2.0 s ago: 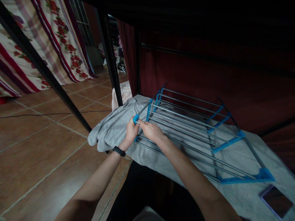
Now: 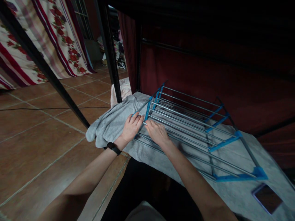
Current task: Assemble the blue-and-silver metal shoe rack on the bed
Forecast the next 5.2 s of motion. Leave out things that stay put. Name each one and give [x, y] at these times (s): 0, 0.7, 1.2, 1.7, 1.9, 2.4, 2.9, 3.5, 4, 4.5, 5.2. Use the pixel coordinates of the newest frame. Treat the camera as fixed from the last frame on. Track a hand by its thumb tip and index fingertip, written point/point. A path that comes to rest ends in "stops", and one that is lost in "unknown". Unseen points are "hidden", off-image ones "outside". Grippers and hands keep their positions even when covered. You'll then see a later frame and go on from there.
blue-and-silver metal shoe rack: [187, 132] [187, 131] [184, 127] [190, 126] [191, 126] [190, 126] [192, 129] [184, 130] [184, 134] [185, 134] [182, 127]
left hand: [139, 124]/[145, 118] [150, 133]/[160, 129] [181, 140]/[188, 140] [182, 140]/[188, 139] [186, 143]/[189, 140] [186, 143]/[186, 139] [166, 147]/[174, 144] [136, 135]/[132, 125] [137, 129]/[136, 125] [137, 129]/[137, 127] [136, 133]/[131, 125]
right hand: [146, 127]/[146, 125] [187, 145]/[185, 138] [238, 170]/[263, 168] [247, 172]/[257, 166] [247, 172]/[255, 166] [247, 172]/[253, 165] [236, 183]/[242, 175] [155, 143]/[152, 138] [151, 136]/[150, 136] [150, 135]/[149, 136] [162, 152]/[157, 145]

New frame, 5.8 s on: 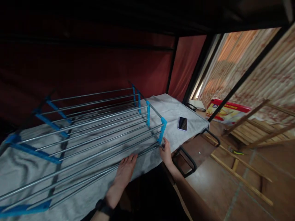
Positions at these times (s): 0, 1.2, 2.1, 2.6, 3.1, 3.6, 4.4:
left hand: [130, 165]/[137, 156] [128, 159]/[136, 150] [127, 158]/[136, 149] [127, 159]/[136, 149] [127, 160]/[137, 149] [120, 176]/[126, 165] [48, 219]/[41, 219]
right hand: [162, 148]/[164, 139] [159, 141]/[159, 139] [160, 141]/[159, 140] [160, 141]/[159, 141] [159, 140]/[159, 142] [158, 151]/[160, 145] [104, 176]/[100, 175]

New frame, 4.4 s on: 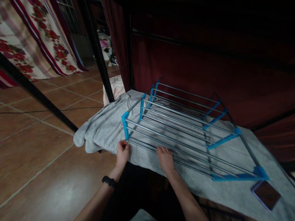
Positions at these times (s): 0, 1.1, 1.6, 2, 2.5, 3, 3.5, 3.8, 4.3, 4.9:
blue-and-silver metal shoe rack: [177, 129] [178, 129] [174, 125] [172, 124] [177, 126] [177, 128] [176, 128] [176, 127] [171, 122] [174, 124]
left hand: [128, 145]/[126, 141] [130, 135]/[130, 134] unknown
right hand: [159, 152]/[156, 148] [159, 151]/[157, 146] [160, 150]/[158, 148] [156, 159]/[154, 153] [157, 154]/[155, 150] [157, 154]/[155, 150] [156, 154]/[154, 150] [156, 154]/[154, 149] stops

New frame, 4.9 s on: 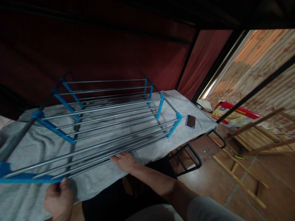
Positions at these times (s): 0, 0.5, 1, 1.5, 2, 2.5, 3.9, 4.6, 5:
blue-and-silver metal shoe rack: [118, 122] [117, 121] [121, 120] [125, 119] [124, 119] [121, 120] [118, 122] stops
right hand: [113, 162]/[112, 161] [114, 162]/[112, 160] [163, 153]/[158, 146] [168, 140]/[167, 135] [167, 139]/[167, 135] [167, 139]/[167, 138] stops

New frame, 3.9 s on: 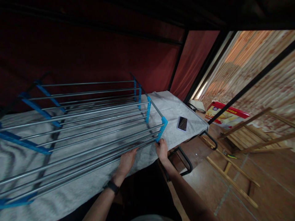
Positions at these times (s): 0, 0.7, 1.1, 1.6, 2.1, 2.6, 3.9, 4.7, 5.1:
blue-and-silver metal shoe rack: [102, 128] [102, 127] [102, 127] [105, 129] [108, 132] [107, 127] [104, 123] stops
left hand: [135, 153]/[138, 149] [136, 153]/[138, 148] [135, 153]/[139, 148] [130, 163]/[134, 155] [15, 217]/[11, 213] [26, 203]/[31, 205] [31, 200]/[34, 205] [33, 199]/[32, 209] [32, 198]/[33, 209]

